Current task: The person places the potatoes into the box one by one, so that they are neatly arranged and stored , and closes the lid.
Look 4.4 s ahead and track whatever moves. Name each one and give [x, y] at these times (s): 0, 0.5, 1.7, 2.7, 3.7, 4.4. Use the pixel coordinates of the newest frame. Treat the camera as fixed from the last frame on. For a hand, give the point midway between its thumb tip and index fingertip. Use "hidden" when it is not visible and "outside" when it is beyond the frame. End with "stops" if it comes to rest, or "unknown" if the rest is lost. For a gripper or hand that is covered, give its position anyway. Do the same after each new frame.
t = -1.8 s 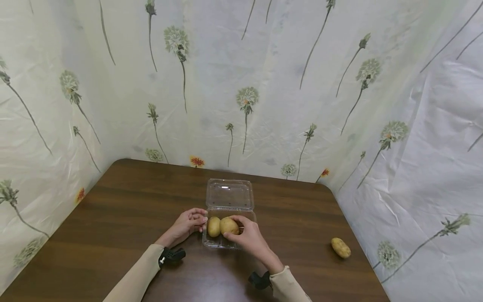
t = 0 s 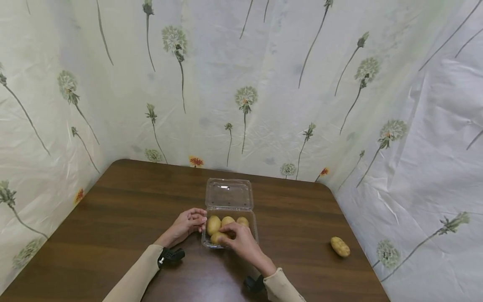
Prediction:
right hand: [229, 231] [227, 233] [230, 229] [253, 223] [272, 221] [288, 223]

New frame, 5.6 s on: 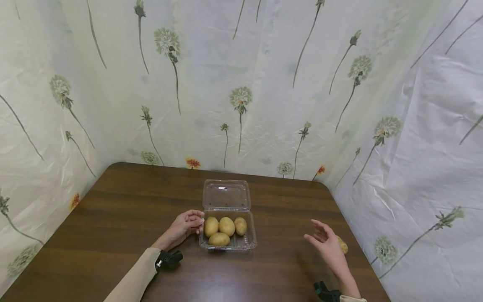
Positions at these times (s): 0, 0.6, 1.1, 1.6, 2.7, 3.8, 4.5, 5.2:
blotchy yellow potato: [341, 245] [341, 245] [341, 245] [341, 245] [335, 244] [336, 241] [333, 236] [322, 227]
right hand: [315, 223] [331, 222] [340, 223] [343, 227] [342, 237] [342, 235] [339, 231] [327, 221]

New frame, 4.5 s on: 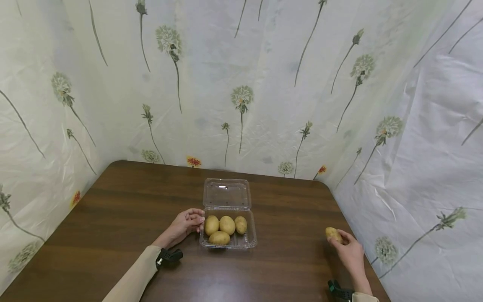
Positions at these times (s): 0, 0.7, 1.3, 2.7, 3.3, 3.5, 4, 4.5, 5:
blotchy yellow potato: [334, 236] [323, 227] [311, 219] [285, 214] [272, 215] [267, 216] [257, 220] [249, 222] [244, 227]
right hand: [339, 231] [328, 221] [317, 214] [290, 210] [279, 212] [275, 212] [264, 216] [257, 219] [251, 223]

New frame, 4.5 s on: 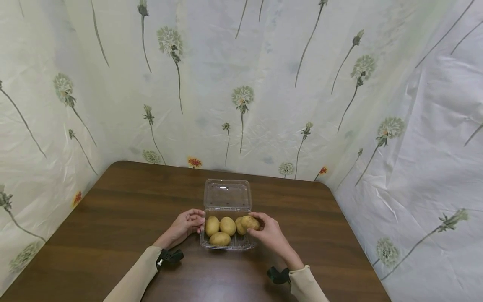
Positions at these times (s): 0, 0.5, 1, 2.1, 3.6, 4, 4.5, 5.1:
blotchy yellow potato: [250, 223] [244, 228] [243, 230] [241, 234] [240, 236] stops
right hand: [257, 219] [251, 224] [250, 226] [249, 230] [247, 234] stops

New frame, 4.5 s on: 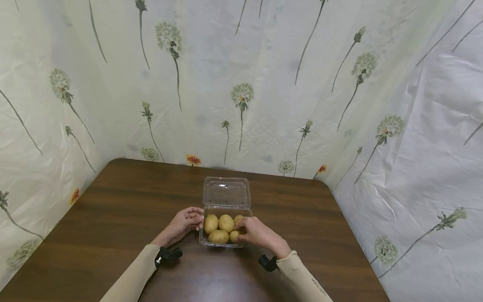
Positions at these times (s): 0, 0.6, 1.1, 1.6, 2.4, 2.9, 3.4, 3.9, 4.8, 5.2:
left hand: [214, 213] [214, 213] [214, 213] [214, 212] [214, 213] [214, 213] [214, 211] [210, 207] [207, 192] [210, 192]
right hand: [245, 232] [244, 234] [244, 234] [243, 234] [244, 225] [247, 222] [251, 217] [255, 209] [270, 190] [271, 191]

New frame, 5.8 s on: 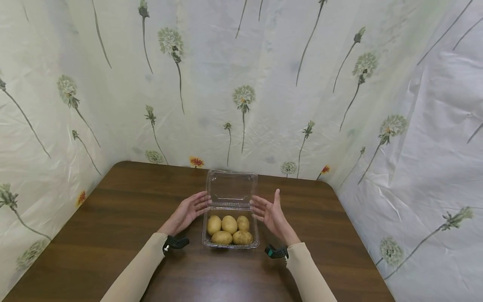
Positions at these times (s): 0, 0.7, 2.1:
clear plastic box with hinged lid: [231, 211] [230, 224] [230, 228]
left hand: [215, 191] [219, 200] [218, 218]
right hand: [274, 192] [266, 201] [264, 225]

